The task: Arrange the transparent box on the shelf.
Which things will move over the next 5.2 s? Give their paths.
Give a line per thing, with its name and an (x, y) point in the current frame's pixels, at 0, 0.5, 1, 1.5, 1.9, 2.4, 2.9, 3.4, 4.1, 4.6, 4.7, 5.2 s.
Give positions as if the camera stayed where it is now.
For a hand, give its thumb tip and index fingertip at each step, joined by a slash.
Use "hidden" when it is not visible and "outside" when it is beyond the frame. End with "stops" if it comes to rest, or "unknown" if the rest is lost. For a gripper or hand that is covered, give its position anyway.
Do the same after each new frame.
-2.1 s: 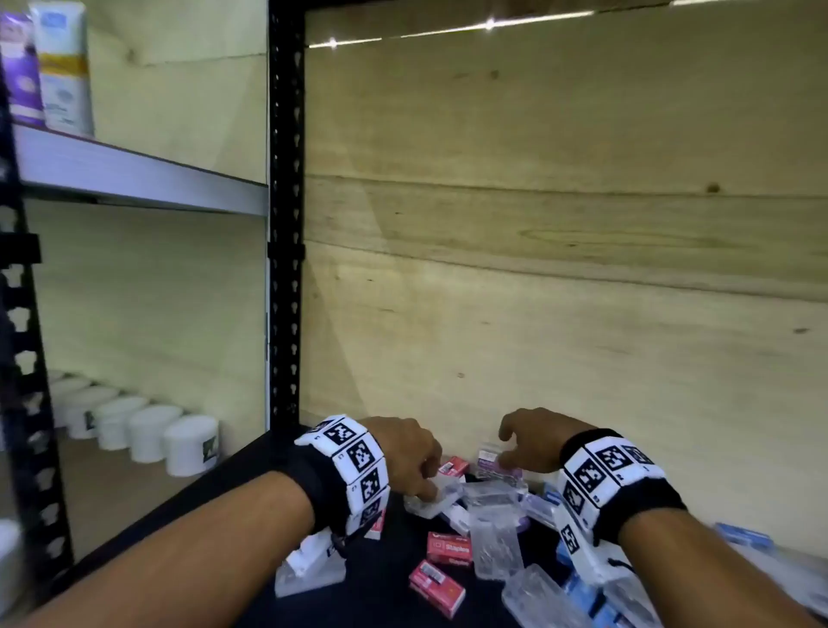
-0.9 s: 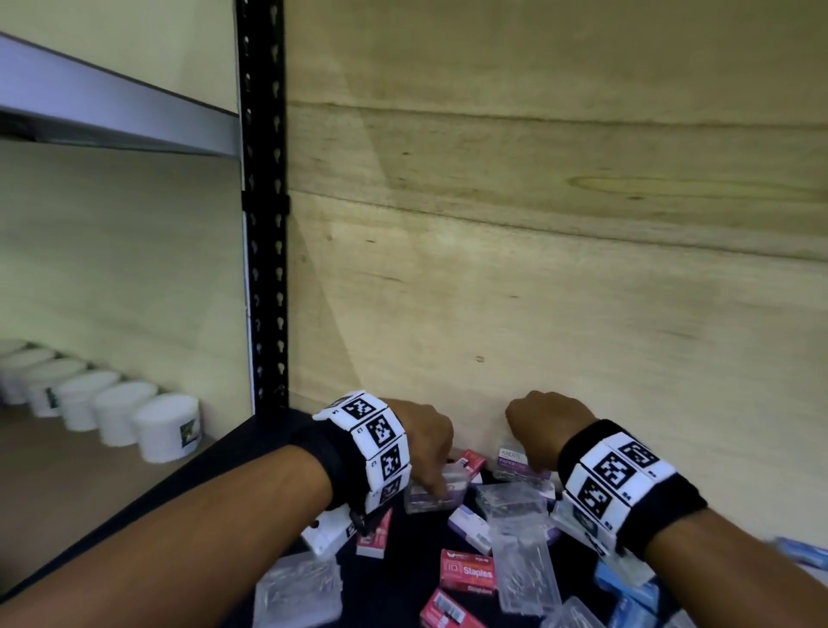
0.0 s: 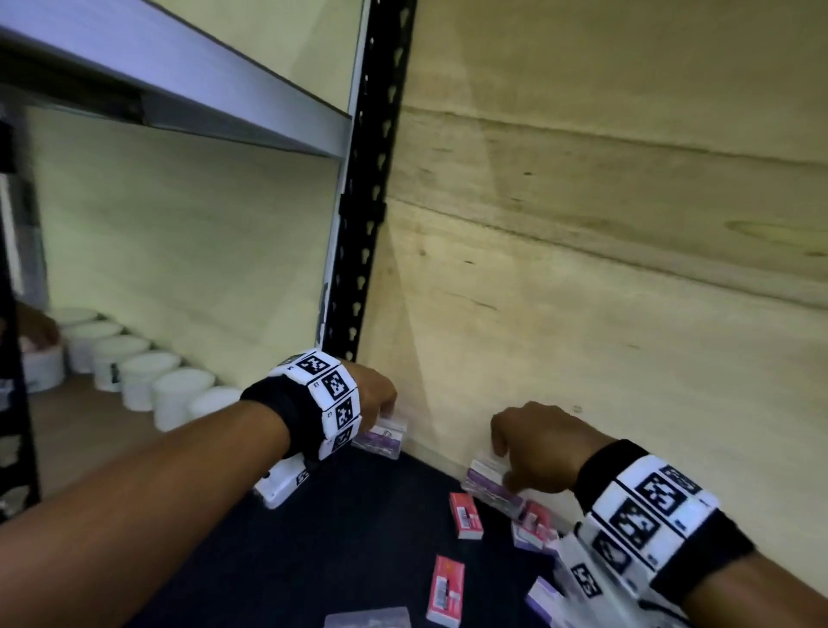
clear plastic box with purple label: (492, 486) (426, 460) (421, 460) stops
clear plastic box with purple label: (367, 619) (367, 619) (367, 619) (367, 619) (367, 619) (367, 619) outside (365, 616) (352, 605) (334, 501) (337, 486) (353, 453)
clear plastic box with purple label: outside outside outside outside outside outside outside (562, 620) (466, 574) (424, 507) (420, 495) (412, 480)
left hand: (366, 416)/(388, 408) (354, 411)/(377, 407) (354, 409)/(379, 403) (348, 408)/(377, 403) (380, 433)/(388, 420) outside/(392, 573) outside/(373, 611) (357, 626)/outside outside/(349, 594) (320, 498)/(335, 475) (325, 479)/(341, 457) (339, 443)/(356, 422)
right hand: (506, 483)/(500, 448) (434, 456)/(436, 428) (431, 456)/(431, 432) (439, 449)/(435, 429) (487, 487)/(482, 447) outside/(604, 580) outside/(608, 620) (545, 598)/(543, 610) (468, 521)/(474, 534) (433, 507)/(439, 481) (428, 495)/(432, 472) (423, 487)/(428, 457)

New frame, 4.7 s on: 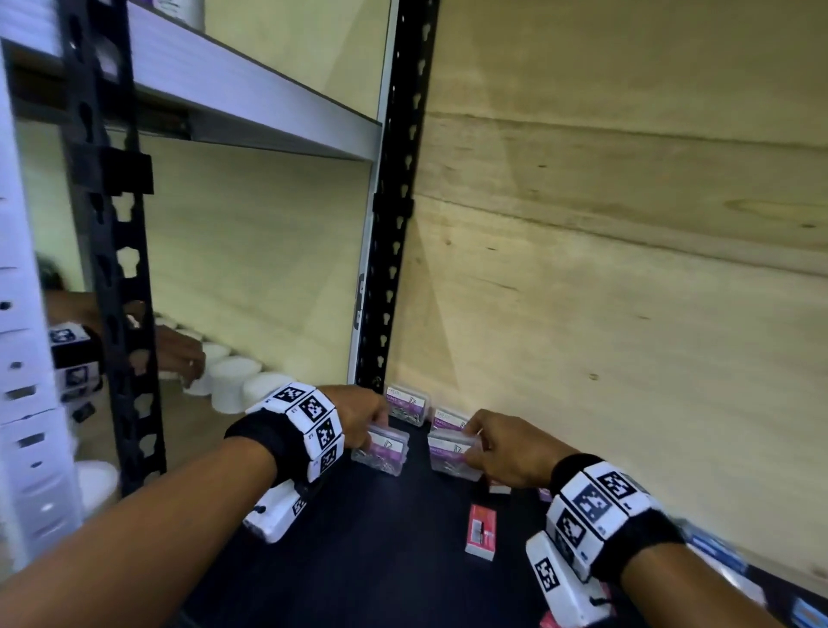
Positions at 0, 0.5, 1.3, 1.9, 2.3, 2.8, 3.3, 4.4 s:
clear plastic box with purple label: (382, 449) (392, 424) stops
clear plastic box with purple label: outside outside outside outside outside outside outside (463, 481)
clear plastic box with purple label: hidden hidden hidden (708, 571) (708, 571) (696, 565) (725, 570) (555, 498)
left hand: (372, 441)/(383, 424) (380, 414)/(394, 397) (404, 403)/(409, 374) (571, 519)/(561, 484) outside/(703, 626) outside outside (469, 466)/(463, 452)
right hand: (462, 453)/(464, 435) (457, 448)/(459, 425) (483, 448)/(481, 419) (666, 501)/(659, 466) (775, 584)/(759, 538) (720, 618)/(761, 590) (767, 588)/(776, 585) (581, 498)/(575, 496)

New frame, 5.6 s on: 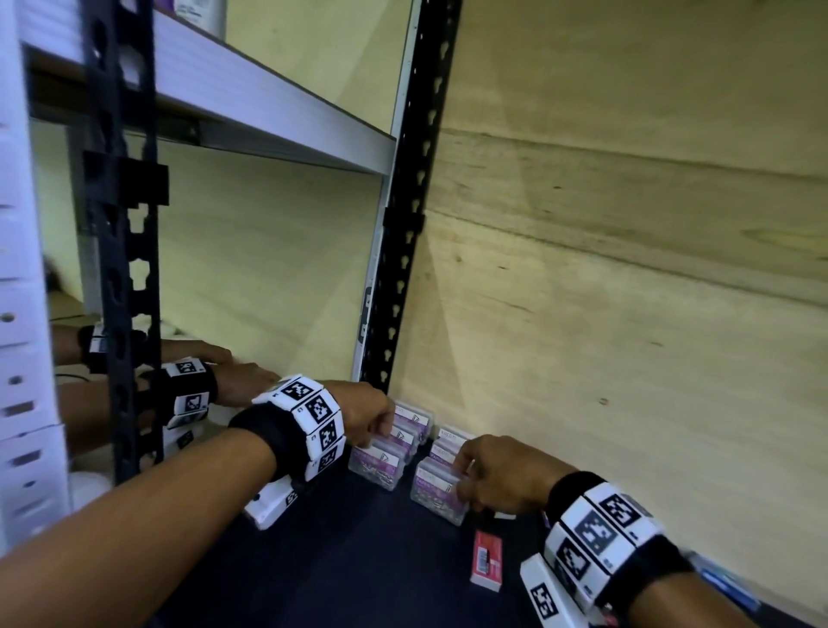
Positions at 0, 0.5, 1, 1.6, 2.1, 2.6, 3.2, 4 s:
clear plastic box with purple label: (654, 582) (654, 582) (654, 582) (665, 571) (641, 567) (638, 541) (474, 513) (347, 493)
clear plastic box with purple label: hidden hidden hidden outside outside outside (588, 563) (439, 534)
left hand: (370, 439)/(385, 433) (393, 441)/(403, 428) (605, 538)/(603, 512) (670, 607)/(678, 561) (621, 589)/(643, 546) (634, 525)/(646, 504) (475, 492)/(499, 472) (329, 457)/(365, 463)
right hand: (453, 492)/(454, 474) (473, 479)/(475, 456) (736, 569)/(725, 537) outside outside outside (584, 506)/(634, 577) (436, 509)/(461, 526)

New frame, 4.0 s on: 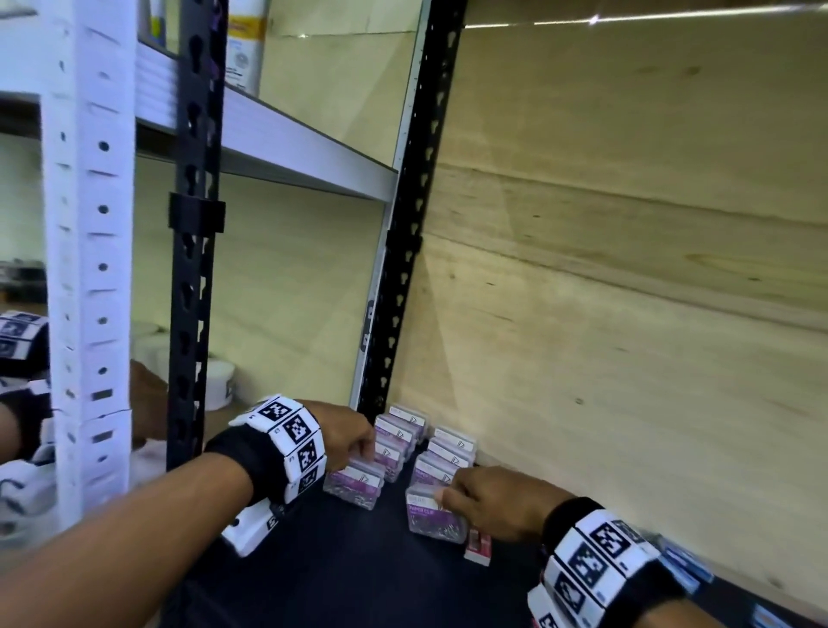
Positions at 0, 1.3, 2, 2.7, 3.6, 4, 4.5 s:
clear plastic box with purple label: (354, 482) (367, 478) (375, 476) stops
clear plastic box with purple label: (436, 514) (424, 507) (418, 498) stops
left hand: (339, 450)/(369, 456) (348, 463)/(360, 445) (366, 466)/(369, 423) (738, 604)/(716, 567) outside outside outside
right hand: (434, 491)/(456, 507) (442, 511)/(445, 495) (469, 528)/(465, 485) outside outside outside outside

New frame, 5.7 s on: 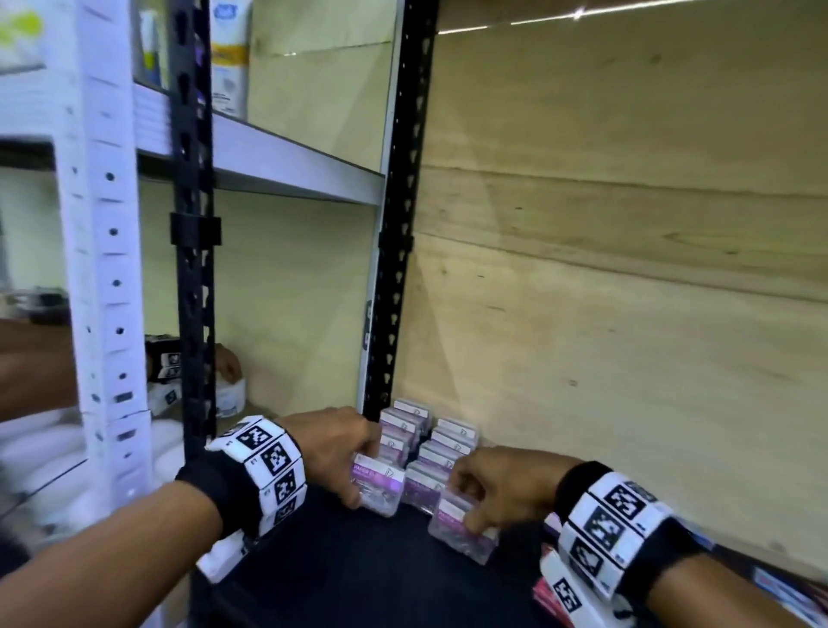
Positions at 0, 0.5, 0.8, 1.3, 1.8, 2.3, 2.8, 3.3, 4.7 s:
clear plastic box with purple label: (376, 484) (362, 498) (357, 502) (355, 501) (352, 488) (362, 495) stops
clear plastic box with purple label: (464, 526) (438, 529) (437, 528) (432, 526) (410, 515) (407, 508) stops
left hand: (361, 502)/(374, 458) (343, 519)/(369, 468) (343, 511)/(363, 473) (345, 502)/(357, 474) (337, 490)/(350, 461) (452, 476)/(450, 451) (757, 613)/(731, 571) outside outside
right hand: (461, 530)/(451, 494) (431, 526)/(425, 491) (434, 519)/(426, 485) (450, 522)/(432, 496) (429, 512)/(415, 487) (548, 538)/(531, 505) outside outside outside

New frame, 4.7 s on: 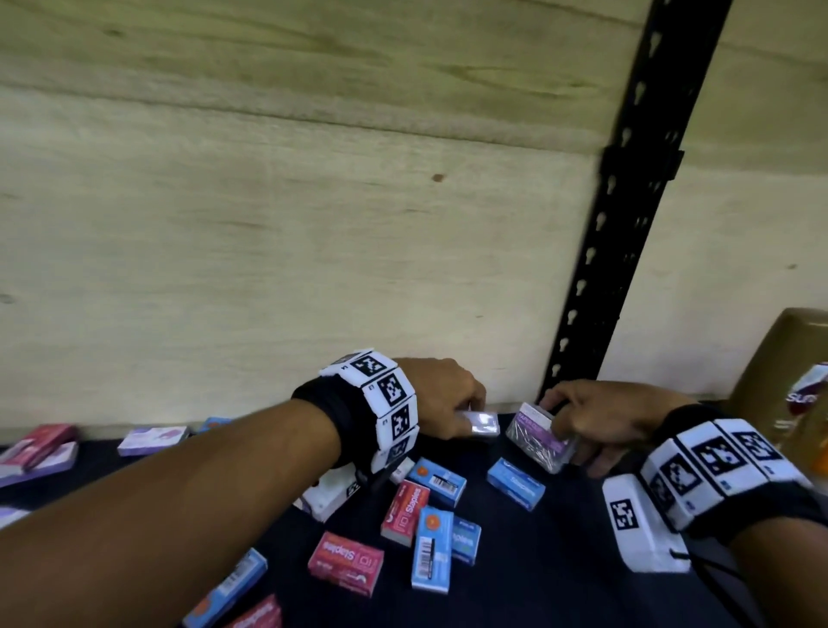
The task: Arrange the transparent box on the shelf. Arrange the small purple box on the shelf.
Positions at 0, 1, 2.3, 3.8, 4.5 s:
clear plastic box with purple label: (480, 422) (440, 415) outside outside hidden
clear plastic box with purple label: (540, 436) (534, 443) outside outside outside
left hand: (482, 427)/(477, 411) (432, 406)/(454, 376) unknown
right hand: (558, 435)/(542, 422) (541, 451)/(547, 433) outside outside outside

